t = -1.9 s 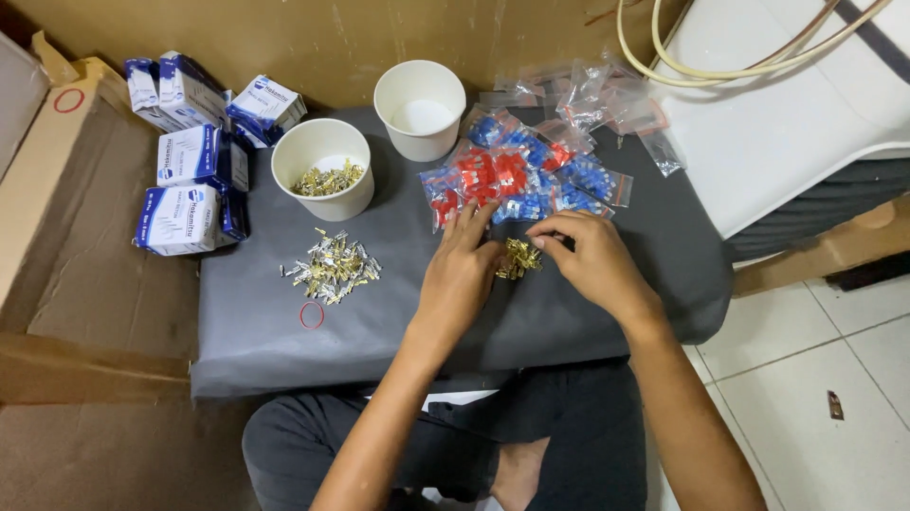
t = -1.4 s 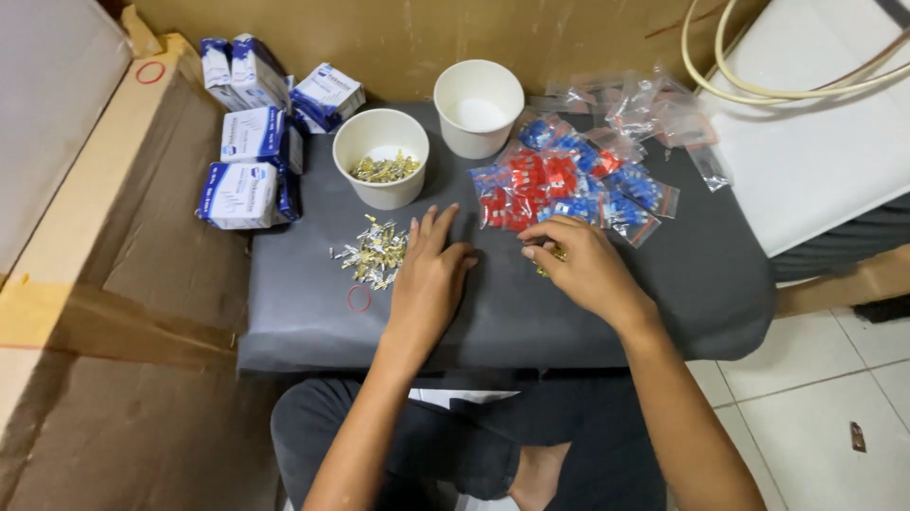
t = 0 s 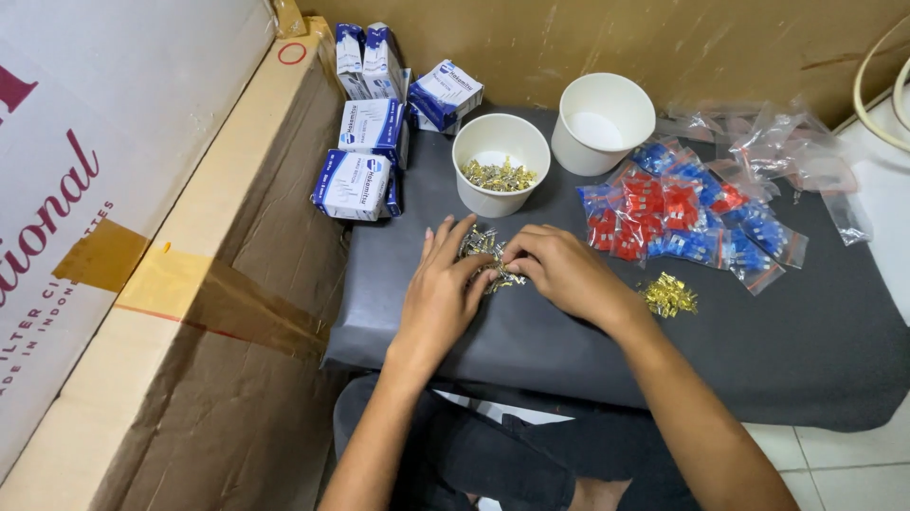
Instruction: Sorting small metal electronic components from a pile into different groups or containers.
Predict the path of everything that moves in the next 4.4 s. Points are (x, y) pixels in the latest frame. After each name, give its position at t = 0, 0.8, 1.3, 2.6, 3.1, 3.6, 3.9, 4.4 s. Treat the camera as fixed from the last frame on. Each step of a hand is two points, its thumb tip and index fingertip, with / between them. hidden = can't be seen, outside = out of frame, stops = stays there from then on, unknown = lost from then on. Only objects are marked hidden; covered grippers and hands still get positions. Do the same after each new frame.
pile of mixed silver and gold terminals: (489, 258) (467, 259) (467, 259) (488, 257) (479, 257) (488, 257) stops
small gold terminal: hidden (575, 289) (694, 283) hidden hidden hidden hidden hidden
small gold terminal: hidden hidden hidden hidden hidden (511, 280) (530, 284) (564, 292)
left hand: (493, 274)/(492, 262) (559, 287)/(558, 283) (649, 301)/(650, 295) (489, 287)/(491, 273) (475, 300)/(476, 282) (498, 296)/(499, 281) stops
right hand: (510, 265)/(508, 264) (580, 290)/(573, 281) (699, 289)/(692, 280) (549, 293)/(539, 281) (514, 286)/(514, 285) (524, 283)/(526, 283) (544, 283)/(543, 285) (577, 292)/(578, 293)

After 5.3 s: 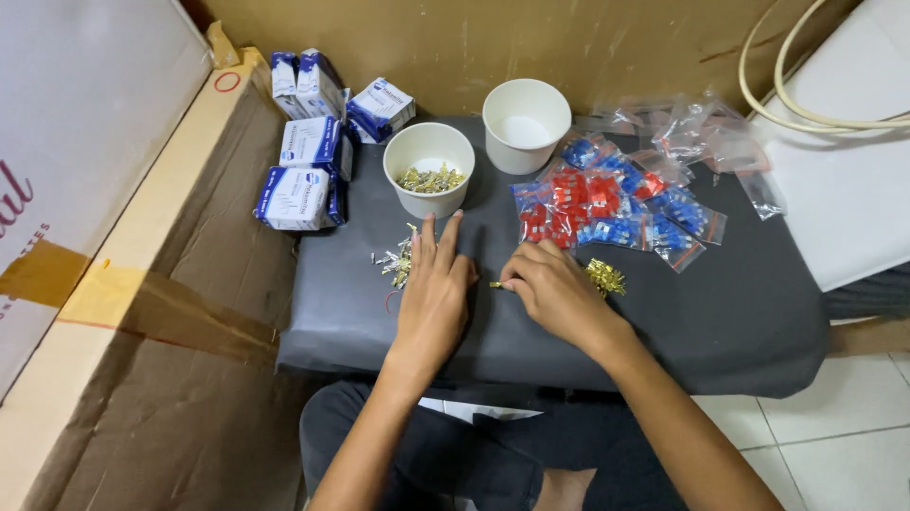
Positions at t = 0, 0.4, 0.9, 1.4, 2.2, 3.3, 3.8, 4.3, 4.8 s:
pile of mixed silver and gold terminals: (398, 261) (398, 261) (398, 261) (398, 261) (436, 257) (427, 265) (415, 264) stops
left hand: (472, 281)/(464, 274) (572, 268)/(565, 262) (578, 269)/(568, 264) (520, 278)/(508, 274) (445, 300)/(429, 273) (406, 264)/(406, 249) (392, 291)/(390, 279) (389, 278)/(386, 279) (387, 270)/(381, 274)
right hand: (511, 287)/(512, 286) (628, 278)/(626, 276) (635, 274)/(634, 269) (577, 275)/(576, 270) (466, 268)/(457, 261) (436, 264)/(424, 252) (428, 276)/(421, 269) (436, 270)/(433, 266) (420, 266)/(415, 264)

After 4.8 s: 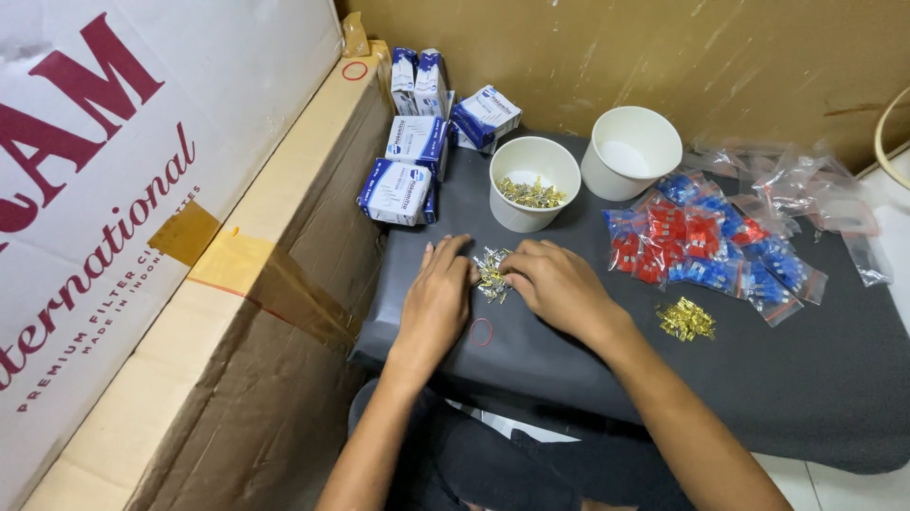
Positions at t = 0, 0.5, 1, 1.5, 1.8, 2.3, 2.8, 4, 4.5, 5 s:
pile of mixed silver and gold terminals: (492, 273) (489, 276) (494, 276) (502, 276) (523, 277) (541, 282) (541, 282) (541, 282) (541, 282) (512, 277)
small gold terminal: hidden hidden hidden hidden hidden (645, 311) (678, 311) hidden hidden hidden
left hand: (475, 277)/(468, 279) (478, 273)/(473, 276) (480, 272)/(474, 273) (486, 275)/(480, 275) (517, 280)/(510, 279) (640, 310)/(630, 306) (680, 312)/(676, 310) (673, 302)/(675, 290) (533, 259)/(533, 245) (496, 271)/(495, 264)
right hand: (511, 278)/(505, 275) (503, 279)/(506, 280) (514, 269)/(513, 272) (522, 273)/(512, 269) (551, 278)/(545, 276) (697, 310)/(695, 308) (716, 313)/(717, 310) (700, 314)/(696, 303) (577, 270)/(569, 260) (519, 264)/(515, 259)

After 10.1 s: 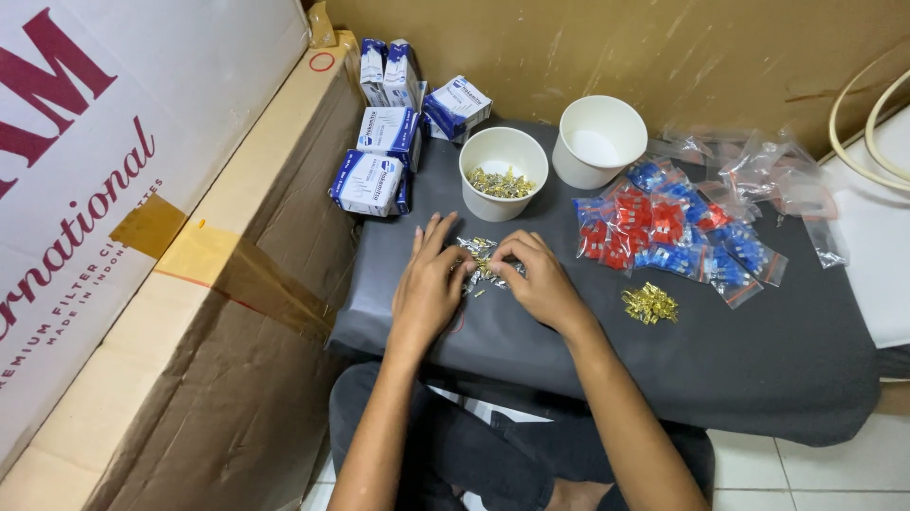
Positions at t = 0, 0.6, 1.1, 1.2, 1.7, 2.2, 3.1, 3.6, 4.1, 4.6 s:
small gold terminal: hidden hidden hidden hidden (485, 260) (486, 264) (679, 293) (667, 295) hidden hidden
left hand: (476, 264)/(472, 265) (474, 265)/(471, 265) (473, 265)/(470, 265) (474, 266)/(469, 264) (478, 264)/(475, 263) (481, 267)/(476, 266) (649, 298)/(655, 275) (644, 299)/(659, 279) (634, 287)/(645, 274) (527, 275)/(530, 262)
right hand: (492, 265)/(491, 264) (498, 254)/(499, 249) (488, 269)/(484, 266) (489, 264)/(487, 265) (492, 261)/(492, 259) (490, 266)/(491, 258) (683, 292)/(691, 288) (674, 296)/(675, 292) (697, 287)/(692, 283) (553, 271)/(555, 259)

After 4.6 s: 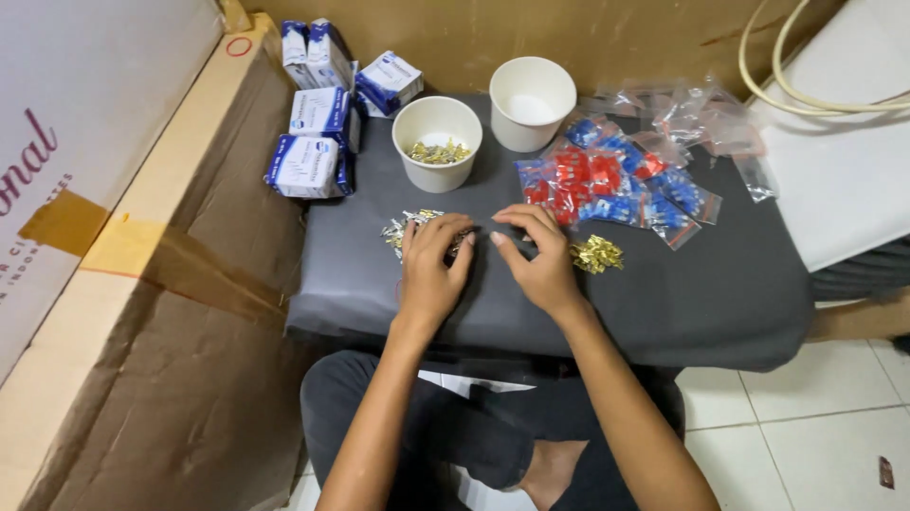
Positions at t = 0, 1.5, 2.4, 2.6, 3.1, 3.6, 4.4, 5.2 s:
pile of mixed silver and gold terminals: (408, 231) (429, 236) stops
small gold terminal: hidden hidden hidden hidden (438, 218) (466, 225) (614, 244) hidden
left hand: (472, 240)/(474, 227) (426, 234)/(427, 228) (415, 227)/(413, 225) (414, 227)/(413, 224) (417, 228)/(414, 225) (419, 230)/(418, 225) (593, 253)/(599, 240) (634, 232)/(638, 213)
right hand: (496, 233)/(495, 220) (437, 230)/(430, 219) (445, 226)/(439, 222) (445, 221)/(440, 217) (444, 217)/(439, 213) (474, 227)/(471, 219) (619, 247)/(621, 236) (676, 248)/(678, 224)

